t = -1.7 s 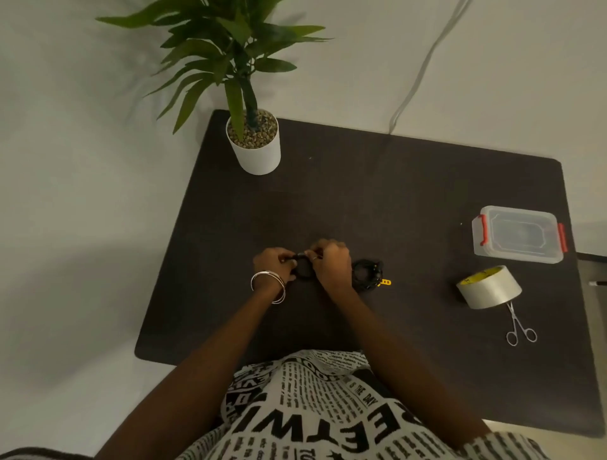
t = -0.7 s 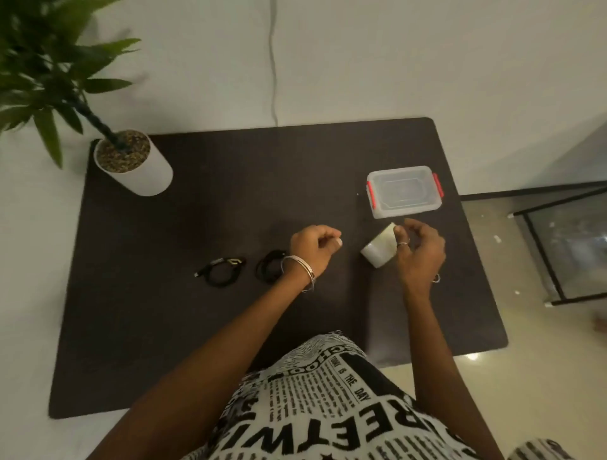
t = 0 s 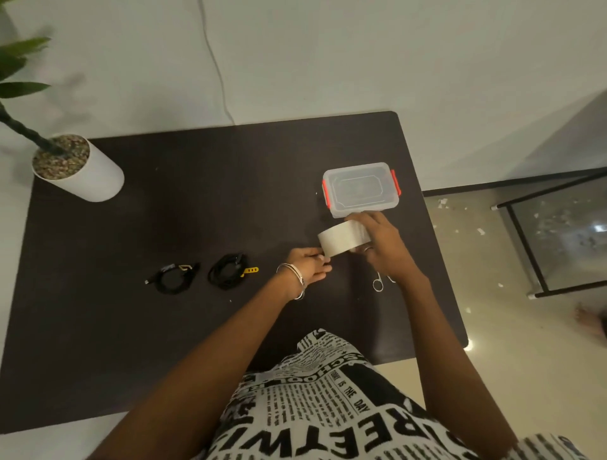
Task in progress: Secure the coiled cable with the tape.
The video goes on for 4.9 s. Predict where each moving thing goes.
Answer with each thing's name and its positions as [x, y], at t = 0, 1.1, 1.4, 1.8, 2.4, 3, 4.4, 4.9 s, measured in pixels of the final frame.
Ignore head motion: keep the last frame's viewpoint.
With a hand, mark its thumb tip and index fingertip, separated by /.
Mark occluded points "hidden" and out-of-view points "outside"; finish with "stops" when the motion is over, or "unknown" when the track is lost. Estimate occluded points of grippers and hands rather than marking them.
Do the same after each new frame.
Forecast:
roll of clear tape with yellow core: [343, 238] [334, 245] [329, 247] [326, 247] [325, 246] [326, 243] [318, 261] [318, 261]
left hand: [323, 260]/[324, 255] [317, 243]/[312, 243] [315, 245]/[310, 245] [307, 241]/[308, 247] [311, 240]/[308, 243] [303, 233]/[309, 239] [317, 259]/[322, 248] [314, 259]/[321, 247]
right hand: [354, 250]/[349, 217] [335, 262]/[334, 227] [329, 264]/[326, 229] [328, 264]/[324, 228] [324, 263]/[321, 228] [324, 262]/[323, 228] [329, 249]/[323, 243] [331, 251]/[324, 242]

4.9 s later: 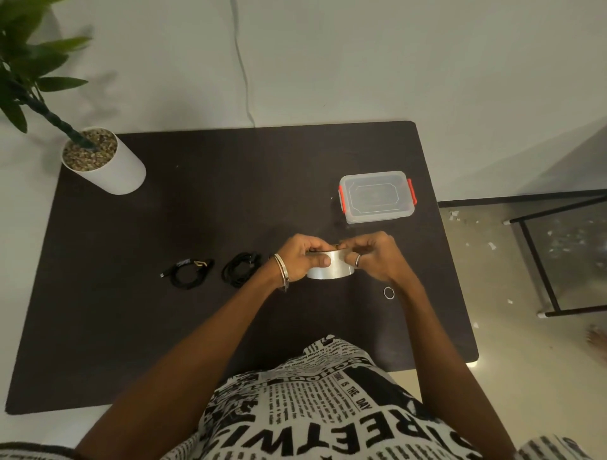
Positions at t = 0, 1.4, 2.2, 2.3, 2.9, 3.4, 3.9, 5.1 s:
roll of clear tape with yellow core: [331, 265] [333, 262] [333, 258] [335, 255] [332, 257] [343, 253] [342, 249] [341, 248]
left hand: [328, 262]/[335, 251] [328, 247]/[334, 251] [328, 243]/[334, 248] [330, 238]/[335, 244] [325, 243]/[332, 247] [334, 243]/[332, 234] [324, 236]/[323, 236] [338, 271]/[338, 231]
right hand: [345, 255]/[339, 246] [343, 252]/[331, 249] [347, 252]/[332, 246] [350, 252]/[333, 239] [347, 251]/[334, 241] [337, 254]/[341, 229] [334, 247]/[343, 228] [349, 233]/[341, 230]

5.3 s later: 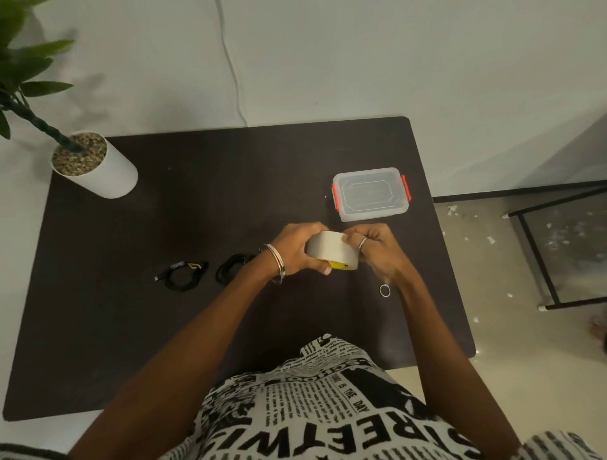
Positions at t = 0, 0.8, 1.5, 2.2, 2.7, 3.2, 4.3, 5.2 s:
left hand: [331, 269]/[328, 236] [327, 269]/[326, 238] [327, 274]/[325, 243] [332, 266]/[316, 237] [329, 266]/[320, 230] [328, 269]/[314, 241] [324, 272]/[316, 244] [326, 272]/[321, 243]
right hand: [344, 235]/[337, 240] [344, 241]/[336, 240] [341, 242]/[335, 234] [346, 231]/[348, 225] [342, 237]/[351, 242] [353, 231]/[351, 234] [361, 232]/[357, 226] [338, 239]/[334, 232]

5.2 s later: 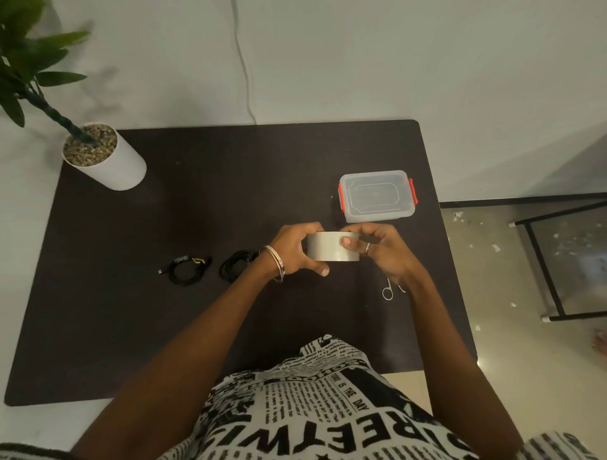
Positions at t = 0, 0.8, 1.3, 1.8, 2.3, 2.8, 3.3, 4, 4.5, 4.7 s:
roll of clear tape with yellow core: [333, 247] [328, 252] [328, 254] [335, 254] [337, 254] [339, 251] [340, 237] [335, 242] [337, 233] [339, 236]
left hand: [330, 272]/[326, 243] [321, 277]/[322, 248] [320, 276]/[322, 247] [333, 266]/[337, 231] [334, 267]/[331, 229] [331, 260]/[329, 227] [332, 219]/[329, 238] [329, 220]/[327, 234] [321, 208]/[325, 222] [336, 221]/[329, 227]
right hand: [343, 239]/[340, 233] [343, 244]/[338, 239] [339, 247]/[335, 243] [344, 246]/[337, 239] [351, 246]/[339, 237] [360, 251]/[343, 239] [347, 233]/[339, 226] [338, 239]/[335, 228] [348, 231]/[338, 233] [350, 232]/[342, 236]

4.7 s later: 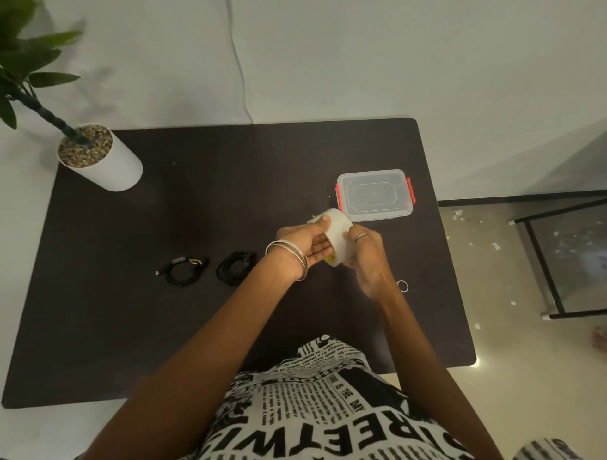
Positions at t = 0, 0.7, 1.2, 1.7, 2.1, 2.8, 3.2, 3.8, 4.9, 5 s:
left hand: [333, 221]/[326, 228] [309, 215]/[312, 228] [333, 238]/[332, 221] [326, 231]/[327, 214] [327, 228]/[322, 223] [323, 219]/[318, 226] [322, 215]/[320, 222] [334, 220]/[325, 226] [327, 217]/[320, 224] [328, 219]/[321, 227]
right hand: [347, 232]/[339, 236] [340, 248]/[330, 240] [339, 234]/[336, 244] [341, 230]/[356, 227] [337, 229]/[328, 226] [336, 236]/[329, 227] [339, 244]/[336, 222] [349, 230]/[338, 227] stops

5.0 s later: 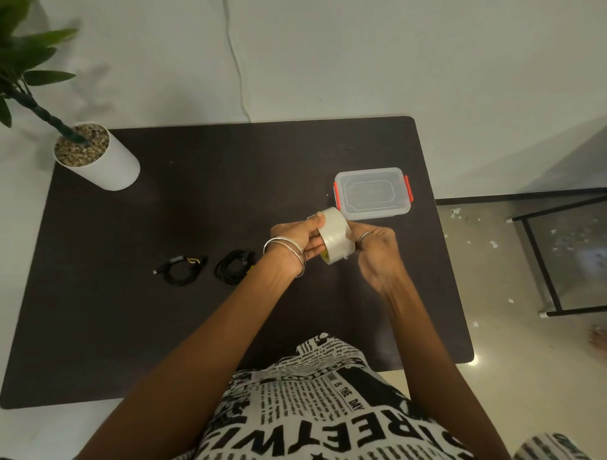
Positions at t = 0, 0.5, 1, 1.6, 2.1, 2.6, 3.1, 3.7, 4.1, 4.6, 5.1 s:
roll of clear tape with yellow core: [335, 235] [336, 235] [336, 234] [333, 229] [334, 227] [333, 233] [325, 229] [329, 224] [337, 243] [346, 263] [353, 269]
left hand: [326, 217]/[319, 225] [327, 216]/[321, 223] [327, 217]/[323, 225] [326, 215]/[322, 223] [320, 210]/[321, 219] [317, 214]/[320, 225] [302, 216]/[304, 223] [329, 216]/[321, 222] [323, 221]/[320, 231] [334, 253]/[344, 236] [345, 242]/[341, 250]
right hand: [346, 230]/[338, 221] [349, 234]/[341, 223] [351, 239]/[342, 222] [348, 231]/[342, 214] [351, 234]/[352, 212] [358, 236]/[351, 227] [351, 240]/[346, 235] [359, 236]/[350, 229] [358, 234]/[354, 230] [357, 230]/[345, 232] [338, 227]/[325, 220]

